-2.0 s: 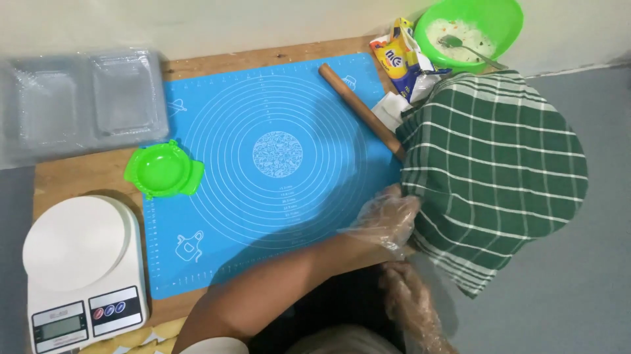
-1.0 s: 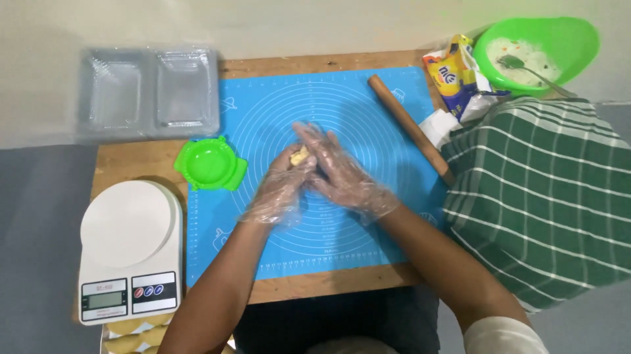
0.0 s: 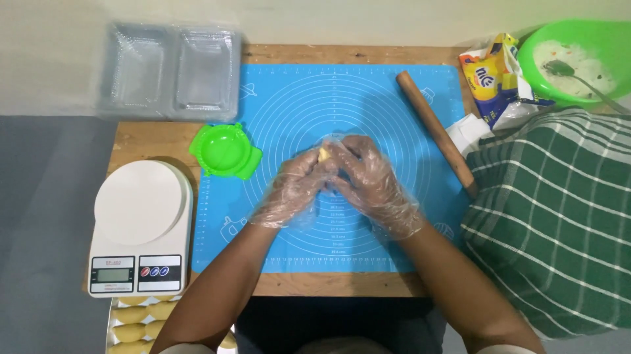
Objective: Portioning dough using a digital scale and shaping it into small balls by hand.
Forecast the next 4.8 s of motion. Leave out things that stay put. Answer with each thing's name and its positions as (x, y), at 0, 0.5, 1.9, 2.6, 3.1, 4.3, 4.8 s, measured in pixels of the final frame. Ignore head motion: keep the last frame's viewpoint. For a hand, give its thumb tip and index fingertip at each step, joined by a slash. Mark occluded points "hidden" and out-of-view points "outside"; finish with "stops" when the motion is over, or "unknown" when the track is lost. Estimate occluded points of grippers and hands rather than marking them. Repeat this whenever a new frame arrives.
larger lump of yellow dough: (324, 155) hidden (340, 141) (325, 160) (294, 217) (134, 206) (136, 199)
left hand: (342, 158)/(342, 154) (342, 155)/(333, 141) (127, 274)/(48, 243) (146, 262)/(64, 235) (276, 242)/(276, 215) (115, 211)/(123, 207) unknown
right hand: (327, 170)/(325, 144) (330, 163)/(323, 148) (330, 149)/(338, 128) (307, 179)/(318, 149) (294, 237)/(280, 211) (325, 167)/(324, 164) (327, 165)/(326, 161)

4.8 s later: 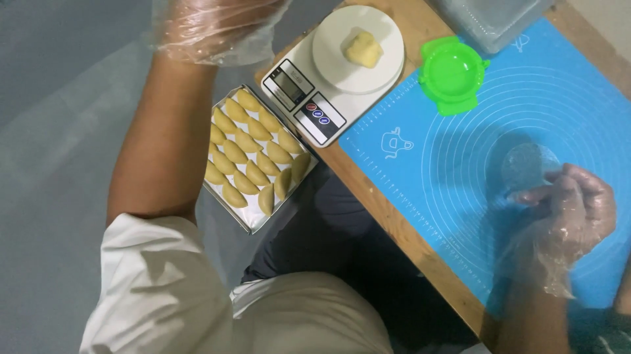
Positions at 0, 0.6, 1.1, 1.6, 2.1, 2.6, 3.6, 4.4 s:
larger lump of yellow dough: (363, 49) (363, 49) (366, 51) (454, 176) (464, 178) (464, 184) (450, 180) (376, 105)
right hand: (564, 180)/(564, 175) (562, 180)/(562, 176) (556, 178)/(557, 173) (463, 196)/(496, 173) (476, 186)/(493, 178) (484, 191)/(495, 180) (493, 179)/(497, 189) (525, 172)/(537, 168)

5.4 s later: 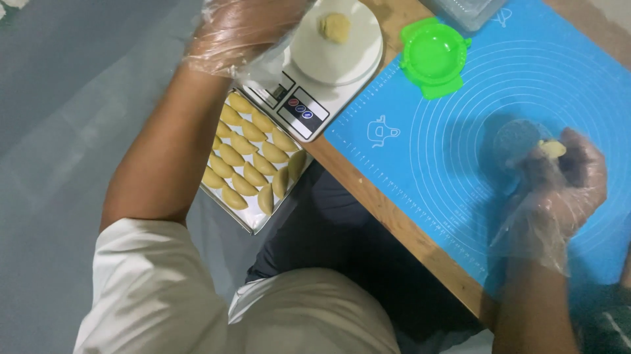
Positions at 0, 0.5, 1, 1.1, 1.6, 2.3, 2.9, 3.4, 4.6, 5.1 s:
larger lump of yellow dough: (335, 28) (335, 28) (335, 28) (338, 27) (412, 95) (455, 163) (449, 162) (433, 121) (339, 34) (339, 34)
small scrap of yellow dough: (552, 149) (551, 146) (541, 152) (543, 150) (522, 165) (495, 186) (487, 191) (560, 168) (550, 152) hidden
right hand: (533, 144)/(562, 138) (535, 144)/(559, 146) (537, 147)/(549, 149) (535, 150)/(546, 150) (490, 163)/(496, 169) (474, 173)/(482, 171) (473, 169)/(475, 174) (537, 156)/(544, 156) (525, 156)/(549, 137) (542, 141)/(542, 142)

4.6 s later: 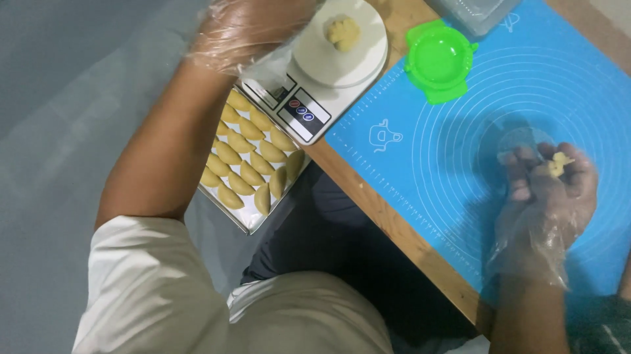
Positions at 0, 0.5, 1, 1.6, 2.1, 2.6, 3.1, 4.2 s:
larger lump of yellow dough: (343, 33) (343, 33) (343, 33) (343, 33) (343, 33) (348, 37) (345, 39) (395, 168)
small scrap of yellow dough: (558, 164) hidden hidden (488, 187) (490, 195) (538, 182) (531, 182) hidden
right hand: (533, 168)/(558, 150) (552, 154)/(550, 154) (529, 161)/(546, 151) (468, 177)/(491, 184) (467, 178)/(481, 191) (525, 169)/(542, 175) (517, 171)/(529, 177) (506, 214)/(501, 222)

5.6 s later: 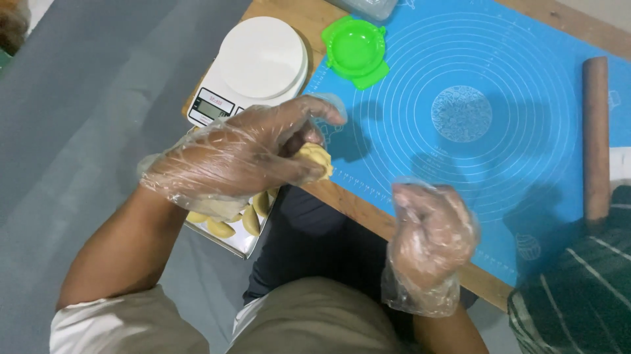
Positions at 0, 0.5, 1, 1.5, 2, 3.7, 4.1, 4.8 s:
larger lump of yellow dough: (314, 161) (302, 140) (319, 163) (299, 136) (317, 163) (298, 108) (323, 151) (322, 146)
left hand: (316, 174)/(342, 130) (307, 143)/(324, 100) (324, 169)/(345, 131) (303, 141)/(315, 109) (316, 178)/(338, 135) (293, 109)/(308, 82) (324, 166)/(336, 135) (323, 146)/(336, 131)
right hand: (404, 191)/(396, 191) (412, 197)/(429, 187) (380, 181)/(357, 186) (428, 188)/(422, 193) (355, 174)/(343, 180) (335, 235)/(331, 225) (350, 182)/(365, 158) (419, 214)/(434, 202)

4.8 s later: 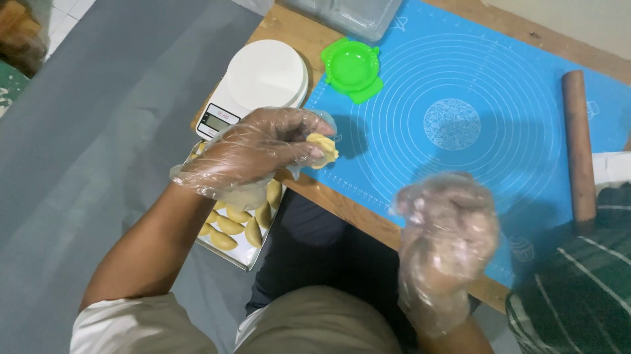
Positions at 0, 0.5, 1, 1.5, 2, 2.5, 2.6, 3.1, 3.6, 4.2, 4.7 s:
larger lump of yellow dough: (321, 149) (327, 155) (322, 149) (359, 163) (357, 167) (378, 162) (375, 165) (376, 172) (383, 177) (406, 195) (469, 240)
small scrap of yellow dough: hidden hidden hidden (375, 183) (373, 185) (392, 183) (389, 185) (393, 191) (397, 197) (421, 220) (499, 349)
left hand: (322, 150)/(334, 136) (332, 165)/(338, 144) (328, 153)/(335, 132) (354, 161)/(357, 139) (349, 143)/(351, 149) (336, 147)/(337, 134) (355, 158)/(354, 139) (359, 154)/(358, 165) (354, 156)/(355, 163) (400, 190)/(402, 177) (469, 246)/(470, 226)
right hand: (410, 207)/(423, 195) (355, 170)/(343, 169) (393, 183)/(394, 180) (343, 172)/(361, 155) (350, 172)/(364, 146) (363, 171)/(382, 149) (359, 173)/(378, 151) (364, 176)/(378, 158) (366, 185)/(390, 164) (386, 206)/(420, 185) (525, 341)/(520, 341)

